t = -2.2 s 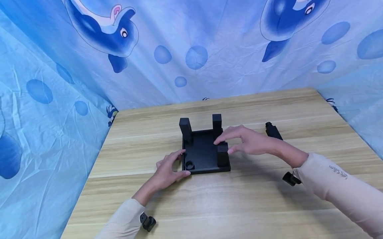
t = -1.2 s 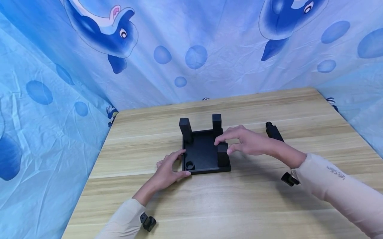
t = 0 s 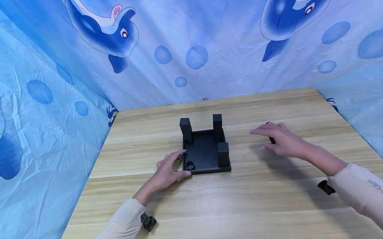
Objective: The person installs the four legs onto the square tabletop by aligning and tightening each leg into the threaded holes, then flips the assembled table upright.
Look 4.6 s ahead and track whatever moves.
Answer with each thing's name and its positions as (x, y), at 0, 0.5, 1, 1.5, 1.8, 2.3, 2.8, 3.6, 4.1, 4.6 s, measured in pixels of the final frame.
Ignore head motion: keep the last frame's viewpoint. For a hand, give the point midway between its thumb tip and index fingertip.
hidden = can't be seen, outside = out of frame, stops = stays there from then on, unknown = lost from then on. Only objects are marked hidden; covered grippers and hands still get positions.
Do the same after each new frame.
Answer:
black table leg with threaded tip: (274, 139) (276, 139) (274, 138) (275, 138) (275, 137) (264, 135) (251, 129) (231, 130) (215, 133) (199, 143)
right hand: (253, 141) (269, 141) (277, 147) (277, 146) (276, 144) (264, 131) (253, 120) (233, 121) (214, 125) (196, 136)

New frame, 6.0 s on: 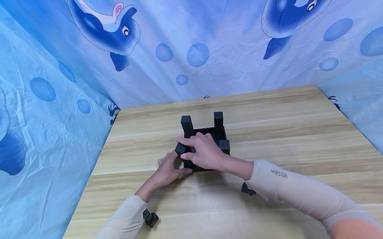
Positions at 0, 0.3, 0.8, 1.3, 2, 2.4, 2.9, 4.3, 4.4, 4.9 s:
right hand: (175, 149) (179, 152) (178, 151) (182, 154) (182, 153) (181, 150) (183, 152) (178, 153) stops

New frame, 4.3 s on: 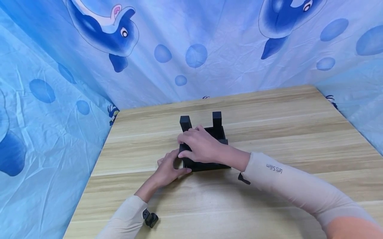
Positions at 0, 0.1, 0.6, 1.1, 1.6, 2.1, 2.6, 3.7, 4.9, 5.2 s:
black square tabletop: (205, 150) (205, 150) (205, 150) (205, 150) (205, 150) (205, 150) (205, 150) (206, 151) (204, 139) (206, 137)
black table leg: (223, 146) (223, 146) (223, 146) (223, 146) (223, 146) (223, 146) (223, 146) (222, 150) (218, 107) (217, 98)
black table leg with threaded tip: (187, 155) (187, 155) (186, 155) (186, 155) (187, 155) (187, 155) (187, 155) (187, 156) (179, 118) (180, 111)
left hand: (187, 160) (187, 161) (186, 161) (186, 161) (179, 159) (176, 153) (177, 153) (176, 148) (178, 143) (176, 145)
right hand: (176, 153) (176, 152) (178, 153) (178, 152) (196, 138) (220, 132) (223, 144) (222, 143) (230, 134) (233, 137)

